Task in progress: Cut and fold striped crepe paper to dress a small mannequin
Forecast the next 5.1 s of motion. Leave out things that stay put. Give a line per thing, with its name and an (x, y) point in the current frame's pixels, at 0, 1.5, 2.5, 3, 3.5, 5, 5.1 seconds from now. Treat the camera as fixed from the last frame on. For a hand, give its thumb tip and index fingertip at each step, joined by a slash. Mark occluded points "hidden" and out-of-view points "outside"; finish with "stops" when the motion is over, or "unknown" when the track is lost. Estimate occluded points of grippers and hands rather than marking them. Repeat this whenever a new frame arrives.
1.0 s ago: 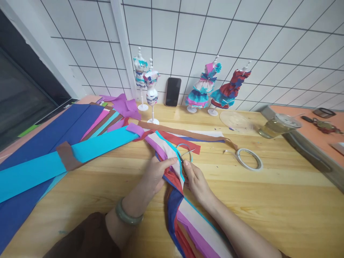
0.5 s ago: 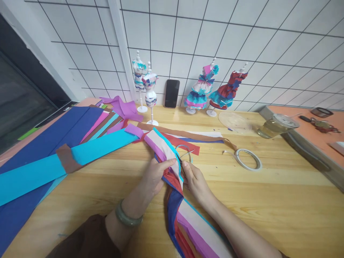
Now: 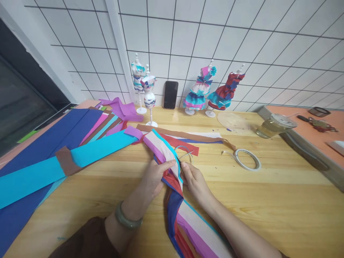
striped crepe paper sheet: (176, 195) (179, 200) (179, 199) (175, 199) (175, 201) (179, 203) (179, 203)
left hand: (178, 162)/(174, 156) (182, 166)/(180, 160) (184, 168)/(182, 160) (168, 150)/(177, 149) (169, 153)/(169, 153) (179, 160)/(176, 158) (179, 161)/(176, 158)

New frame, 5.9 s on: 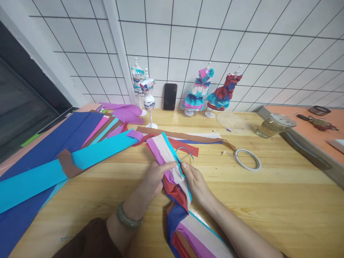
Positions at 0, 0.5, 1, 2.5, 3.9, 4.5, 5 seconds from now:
left hand: (179, 164)/(178, 160) (181, 164)/(180, 159) (181, 164)/(180, 160) (176, 161)/(174, 157) (179, 163)/(176, 159) (178, 161)/(176, 158) (166, 151)/(153, 138)

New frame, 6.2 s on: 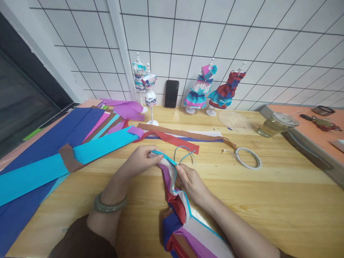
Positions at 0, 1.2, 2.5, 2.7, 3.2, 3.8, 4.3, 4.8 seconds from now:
striped crepe paper sheet: (180, 209) (180, 218) (179, 218) (179, 218) (180, 218) (177, 222) stops
left hand: (164, 157)/(166, 158) (165, 162)/(167, 141) (166, 163)/(170, 143) (166, 163)/(170, 143) (167, 162)/(169, 143) (166, 159)/(166, 140) (170, 162)/(170, 143) (169, 162)/(169, 143)

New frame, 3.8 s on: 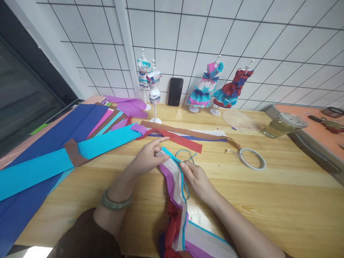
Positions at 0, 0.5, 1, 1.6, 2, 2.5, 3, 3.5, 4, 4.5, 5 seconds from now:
striped crepe paper sheet: (180, 219) (179, 219) (179, 219) (179, 219) (180, 219) (179, 222) (179, 222) (178, 223) (179, 226) (164, 235) (157, 240)
thin turquoise paper trimming: (186, 157) (186, 157) (186, 157) (186, 157) (186, 157) (186, 157) (186, 157) (185, 157) (186, 158) (184, 173) (183, 175)
left hand: (170, 157)/(170, 138) (173, 160)/(173, 140) (172, 160)/(172, 141) (173, 161)/(174, 142) (172, 157)/(172, 140) (175, 160)/(175, 142) (176, 161)/(176, 143) (178, 160)/(179, 154) (180, 159)/(178, 164) (178, 167)/(171, 171) (177, 175)/(168, 176)
right hand: (181, 164)/(185, 176) (180, 164)/(184, 175) (180, 164)/(183, 174) (180, 163)/(184, 175) (180, 163)/(184, 174) (180, 163)/(185, 175) (180, 163)/(183, 174) (183, 160)/(183, 171) (184, 160)/(184, 171) (186, 165)/(192, 176) (186, 172)/(189, 182)

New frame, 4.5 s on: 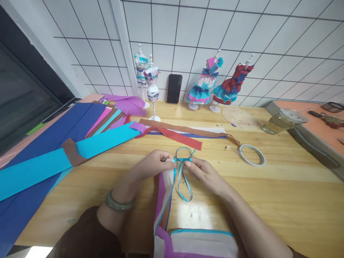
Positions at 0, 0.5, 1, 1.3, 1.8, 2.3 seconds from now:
striped crepe paper sheet: (164, 233) (157, 238) (155, 238) (155, 238) (154, 238) (152, 238)
small dark thread snips: (184, 164) (182, 169) (181, 169) (181, 169) (199, 152) (196, 155)
thin turquoise paper trimming: (183, 171) (183, 173) (183, 173) (183, 173) (181, 176) (191, 163)
left hand: (177, 165)/(171, 169) (177, 173)/(167, 174) (175, 174)/(166, 174) (175, 175)/(167, 174) (170, 162)/(163, 166) (164, 152)/(158, 156)
right hand: (186, 163)/(191, 173) (185, 170)/(189, 180) (185, 170)/(191, 180) (185, 171)/(191, 180) (190, 156)/(197, 156) (196, 160)/(196, 158)

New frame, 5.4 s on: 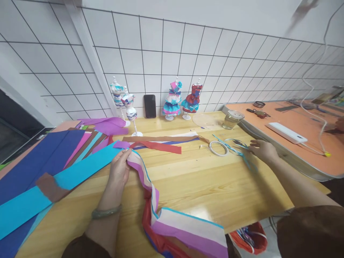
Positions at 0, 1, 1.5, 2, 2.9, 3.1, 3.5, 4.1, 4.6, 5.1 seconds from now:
striped crepe paper sheet: (159, 219) (160, 224) (185, 184) (186, 185) (179, 172) (179, 178) (178, 180) (172, 183) stops
small dark thread snips: (242, 145) (248, 149) stops
left hand: (133, 149)/(130, 150) (121, 149)/(119, 151) (120, 147)/(120, 148) (117, 147)/(116, 143) (124, 152)/(124, 151) (122, 152)/(122, 153) (118, 156)/(117, 155) (140, 190)/(142, 184) (154, 202)/(154, 175) (154, 203)/(155, 176)
right hand: (251, 147)/(250, 143) (159, 216)/(159, 215) (194, 174)/(196, 175) (218, 190)/(225, 192) (206, 190)/(200, 185) (213, 202)/(203, 199) (220, 210)/(209, 204) (202, 185)/(200, 169) (192, 188)/(191, 169) (208, 182)/(210, 166)

